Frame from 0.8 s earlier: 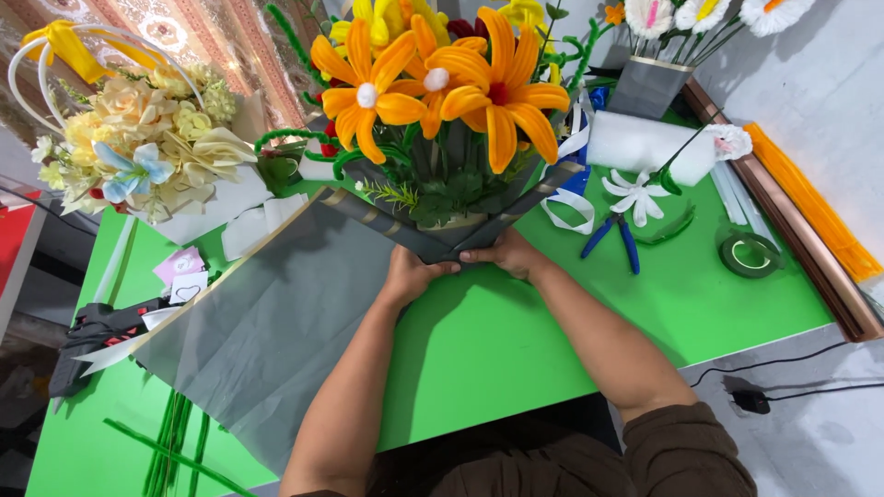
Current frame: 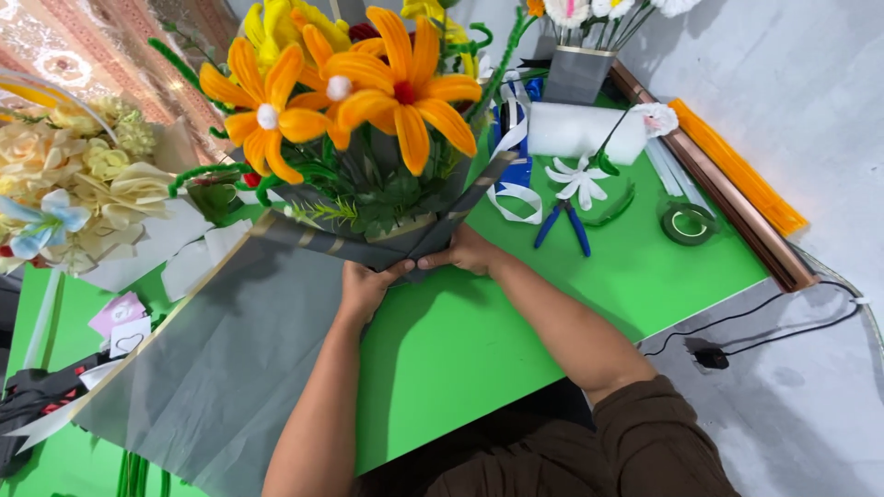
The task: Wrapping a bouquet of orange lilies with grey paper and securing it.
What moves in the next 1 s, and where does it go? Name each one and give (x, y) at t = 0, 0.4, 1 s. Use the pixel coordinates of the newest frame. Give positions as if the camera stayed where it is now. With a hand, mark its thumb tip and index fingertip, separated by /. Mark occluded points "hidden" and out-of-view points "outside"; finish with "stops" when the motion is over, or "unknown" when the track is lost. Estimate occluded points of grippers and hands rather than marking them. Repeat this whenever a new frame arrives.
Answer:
orange lily bouquet in grey wrapping: (370, 155) (375, 162) (388, 178)
left hand: (412, 264)/(388, 233) (414, 262)/(386, 244) (404, 252)/(372, 244)
right hand: (418, 266)/(413, 225) (418, 265)/(416, 233) (425, 257)/(417, 243)

